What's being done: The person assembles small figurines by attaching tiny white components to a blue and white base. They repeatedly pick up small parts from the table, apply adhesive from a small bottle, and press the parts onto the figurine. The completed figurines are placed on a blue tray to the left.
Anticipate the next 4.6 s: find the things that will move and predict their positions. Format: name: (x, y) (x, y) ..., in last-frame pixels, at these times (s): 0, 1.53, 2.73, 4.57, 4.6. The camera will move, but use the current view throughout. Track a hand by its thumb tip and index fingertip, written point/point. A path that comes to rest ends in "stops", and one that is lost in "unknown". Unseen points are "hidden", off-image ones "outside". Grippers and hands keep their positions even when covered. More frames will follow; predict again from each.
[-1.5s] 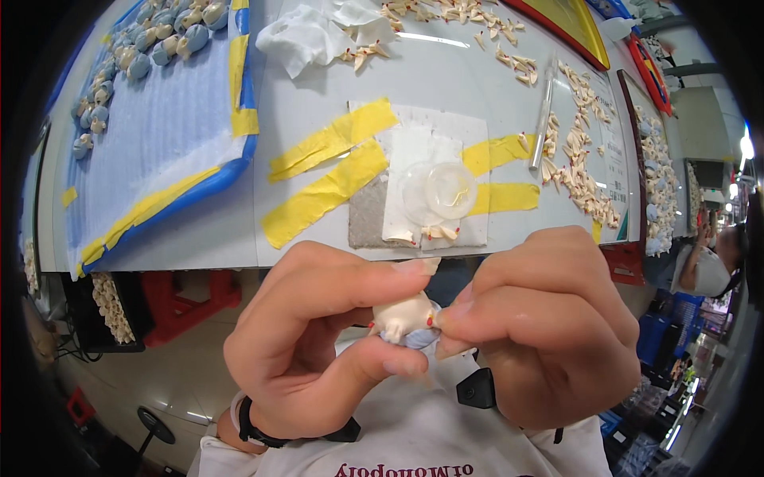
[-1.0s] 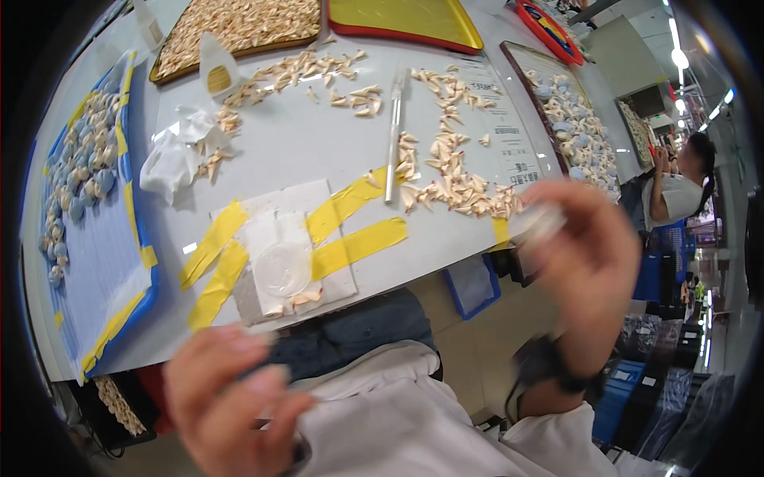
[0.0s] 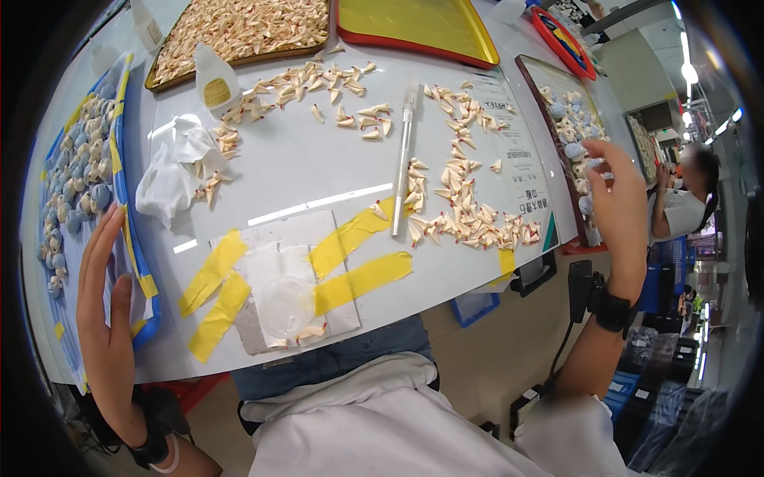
blue and cream figurine head: hidden (133, 403) (254, 416) (240, 414) (244, 417)
small cream ear with red dot: hidden (502, 227) (307, 436) (255, 421) (259, 423)
left hand: (123, 273)/(119, 223) (148, 410)/(123, 387) (299, 452)/(250, 399) (272, 434)/(230, 402) (277, 436)/(235, 406)
right hand: (590, 177)/(592, 150) (512, 229)/(525, 213) (303, 436)/(311, 425) (386, 124)/(374, 114) (384, 126)/(373, 117)

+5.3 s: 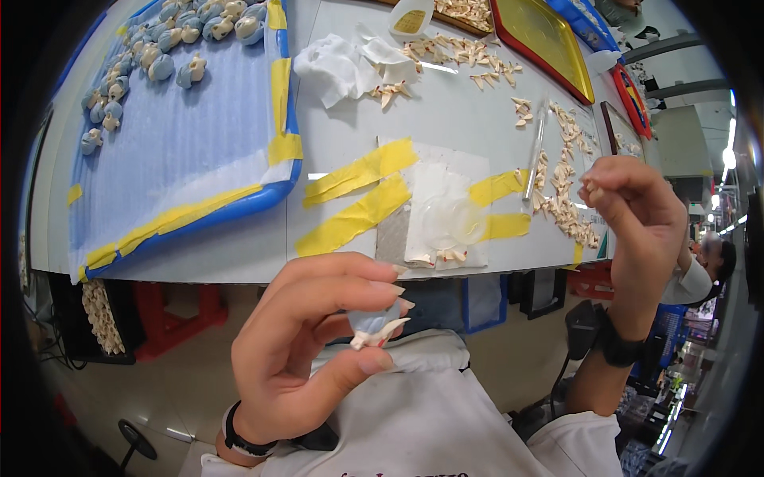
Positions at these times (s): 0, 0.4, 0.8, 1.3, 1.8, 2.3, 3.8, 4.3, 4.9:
blue and cream figurine head: (374, 322) (361, 325) (383, 325) (387, 324) (401, 340) (395, 347) (639, 217) hidden hidden
blue and cream figurine head: (91, 141) (91, 141) (91, 141) (91, 141) (91, 141) (91, 141) (91, 141) (134, 131) (164, 143)
blue and cream figurine head: hidden hidden hidden hidden hidden hidden hidden (148, 100) (100, 150)
small cream ear with red dot: (388, 329) (367, 320) (365, 312) (359, 313) hidden hidden hidden hidden hidden
small cream ear with red dot: (590, 187) (493, 218) (481, 217) (511, 299) (454, 346) (425, 347) hidden hidden hidden
left hand: (396, 362)/(384, 291) (399, 362)/(351, 276) (416, 377)/(362, 265) (417, 396)/(392, 343) (441, 413)/(393, 305) (434, 393)/(402, 314) (117, 134)/(135, 74) (122, 157)/(121, 125) (121, 162)/(118, 149)
right hand: (594, 192)/(598, 175) (516, 229)/(519, 212) (515, 227)/(515, 217) (516, 312)/(538, 291) (455, 352)/(480, 340) (447, 352)/(455, 344) (621, 213)/(622, 194) (586, 186)/(591, 179) (642, 225)/(642, 214)

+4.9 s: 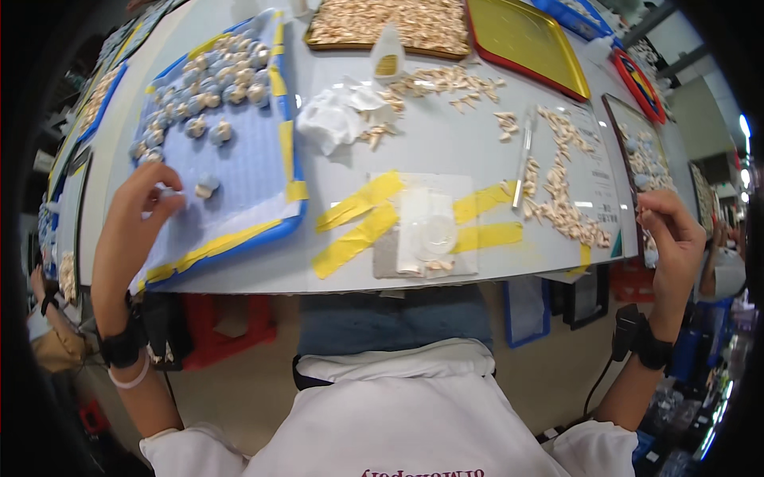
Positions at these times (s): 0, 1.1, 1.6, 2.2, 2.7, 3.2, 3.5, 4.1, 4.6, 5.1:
blue and cream figurine head: (155, 193) (343, 297) (364, 304) (405, 350) (334, 306) (331, 292) (327, 304) (361, 308) (374, 315) (385, 331)
small cream ear with red dot: (641, 212) (476, 225) (442, 235) (415, 352) (344, 318) (342, 298) (336, 312) (366, 311) (350, 317) hidden
small cream ear with red dot: hidden hidden hidden hidden hidden (507, 143) (524, 133) (461, 235) (412, 321) (399, 328)
left hand: (175, 203)/(171, 193) (358, 330)/(334, 276) (381, 357)/(359, 280) (425, 362)/(400, 316) (371, 335)/(325, 281) (369, 327)/(319, 268) (355, 341)/(317, 280) (378, 367)/(354, 321) (390, 361)/(368, 277) (412, 358)/(381, 295)
right hand: (647, 216)/(645, 205) (482, 227)/(490, 208) (461, 242)/(466, 226) (420, 342)/(426, 340) (532, 145)/(529, 129) (521, 138)/(521, 131) (538, 143)/(530, 128) (496, 237)/(480, 226) (422, 331)/(433, 305) (420, 352)/(425, 320)

